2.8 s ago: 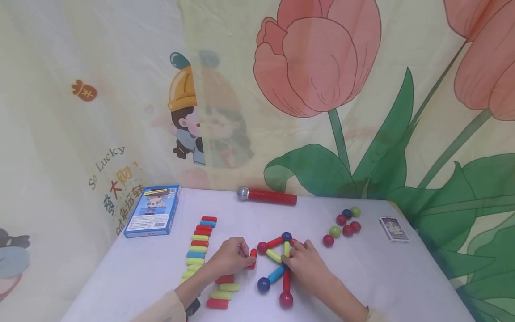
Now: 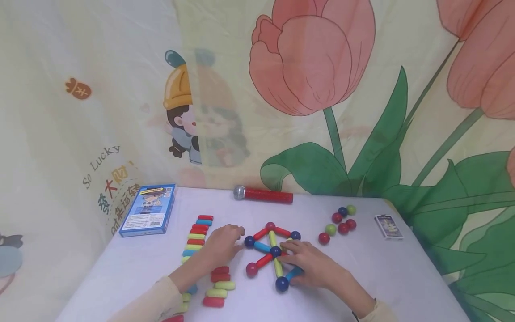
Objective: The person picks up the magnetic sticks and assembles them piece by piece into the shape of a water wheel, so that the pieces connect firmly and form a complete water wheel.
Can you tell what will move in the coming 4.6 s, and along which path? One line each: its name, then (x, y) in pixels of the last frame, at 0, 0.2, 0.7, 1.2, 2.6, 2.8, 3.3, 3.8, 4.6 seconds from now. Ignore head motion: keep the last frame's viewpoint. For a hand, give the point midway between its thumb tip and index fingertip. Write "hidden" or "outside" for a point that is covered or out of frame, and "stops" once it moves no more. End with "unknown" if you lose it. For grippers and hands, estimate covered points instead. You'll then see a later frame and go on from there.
red magnetic stick: (260, 234) (260, 234) (260, 234) (260, 234) (270, 228) (278, 230) stops
red magnetic stick: (220, 270) (220, 270) (225, 266) (249, 252) (252, 240) (256, 235) stops
red magnetic stick: (220, 277) (220, 277) (220, 277) (220, 277) (220, 277) (220, 277) (224, 277) (243, 252) (250, 255)
left hand: (241, 249) (226, 265) (227, 267) (249, 249) (248, 253) (245, 250) (221, 279) (241, 260) (249, 259)
right hand: (281, 273) (281, 274) (280, 275) (280, 275) (293, 255) (295, 263) (273, 257) stops

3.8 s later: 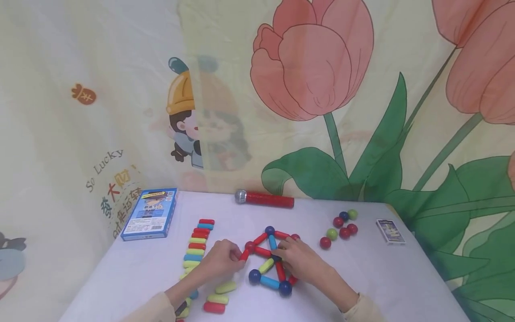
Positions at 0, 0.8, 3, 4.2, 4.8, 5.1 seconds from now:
yellow-green magnetic stick: (226, 287) (226, 287) (231, 274) (279, 251) stops
red magnetic ball: (325, 242) (325, 242) (328, 242) (280, 240) stops
left hand: (242, 264) (250, 263) (237, 277) (280, 250) (228, 290) (218, 301)
right hand: (276, 263) (275, 264) (324, 249) (276, 243) (281, 254) (278, 259)

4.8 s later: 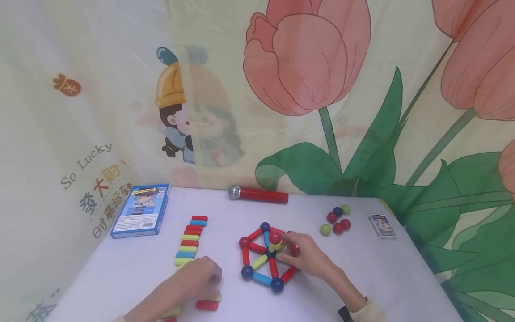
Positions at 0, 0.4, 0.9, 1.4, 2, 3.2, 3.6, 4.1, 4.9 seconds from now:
yellow-green magnetic stick: (215, 297) (212, 296) (268, 253) (277, 252) stops
red magnetic stick: (207, 305) (207, 305) (207, 305) (207, 305) (206, 309) (223, 301) (276, 271) (281, 277) (280, 280)
left hand: (221, 288) (211, 299) (266, 258) (276, 255) (214, 297) (228, 305) (278, 274) (282, 279) (254, 274)
right hand: (275, 251) (272, 256) (271, 251) (272, 250) (275, 253) (281, 266) (282, 266) (282, 266) (320, 237)

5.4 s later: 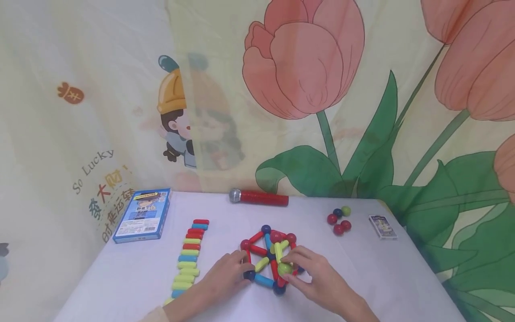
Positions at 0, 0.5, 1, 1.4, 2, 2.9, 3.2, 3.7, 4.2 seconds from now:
red magnetic stick: hidden hidden hidden hidden (258, 235) (245, 243) (246, 240) (252, 235) (252, 236)
red magnetic stick: (256, 237) (256, 237) (256, 237) (256, 238) (244, 251) (242, 265) (242, 261) (242, 256) (242, 256)
red magnetic stick: (248, 257) (248, 257) (248, 257) (247, 262) (250, 277) (264, 285) (261, 283) (256, 278) (257, 279)
yellow-green magnetic stick: (278, 252) (278, 252) (278, 252) (280, 254) (282, 249) (283, 240) stops
red magnetic stick: (282, 280) (282, 280) (281, 281) (281, 281) (292, 272) (296, 252) (296, 253) (296, 258) (296, 259)
green magnetic ball: (284, 268) (284, 270) (284, 271) (285, 271) (295, 262) (298, 242) (299, 243) (298, 247) (298, 248)
left hand: (252, 279) (251, 280) (251, 280) (248, 256) (241, 270) (251, 286) (249, 283) (233, 271) (190, 279)
right hand: (281, 271) (278, 274) (284, 290) (280, 293) (289, 279) (292, 258) (291, 259) (291, 263) (291, 264)

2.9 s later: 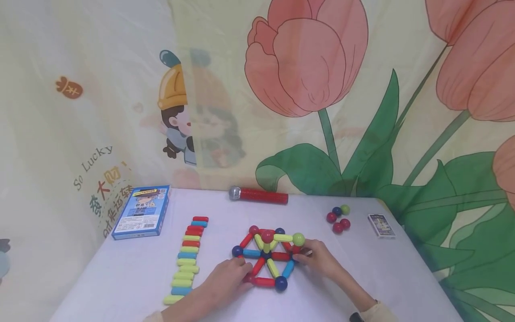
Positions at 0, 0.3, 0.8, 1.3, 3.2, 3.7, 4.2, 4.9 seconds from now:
red magnetic stick: (245, 241) (247, 238) (252, 233) stops
red magnetic stick: (242, 263) (242, 259) (242, 254) stops
red magnetic stick: hidden hidden hidden hidden (254, 276) (270, 257) (271, 250) (271, 249)
left hand: (251, 284) (249, 281) (233, 269) (190, 276) (253, 266) (268, 244) (263, 234) (239, 249)

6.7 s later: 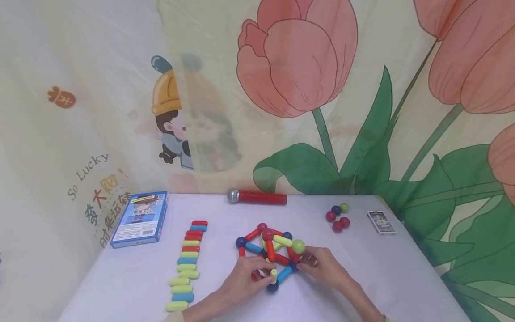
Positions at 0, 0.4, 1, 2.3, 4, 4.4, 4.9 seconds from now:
red magnetic stick: (241, 252) (241, 252) (241, 252) (241, 252) (246, 264) hidden hidden
red magnetic stick: (295, 257) (295, 258) (295, 258) hidden (298, 250) (295, 244) (294, 242)
green magnetic ball: (299, 246) (299, 246) (299, 246) (299, 246) (300, 239) (296, 232) (296, 232)
yellow-green magnetic stick: (274, 276) (273, 276) (273, 278) (273, 278) (285, 276) (285, 271) (285, 271)
red magnetic ball: (344, 222) (344, 222) (342, 222) (275, 267) (287, 265) (287, 260) (287, 260)
yellow-green magnetic stick: (182, 289) (182, 289) (182, 289) (182, 289) hidden (256, 258) (263, 248)
left hand: (276, 275) (272, 276) (250, 277) (249, 278) unknown
right hand: (296, 266) (312, 247) (336, 230) (273, 268) (294, 255) (290, 250) (290, 249)

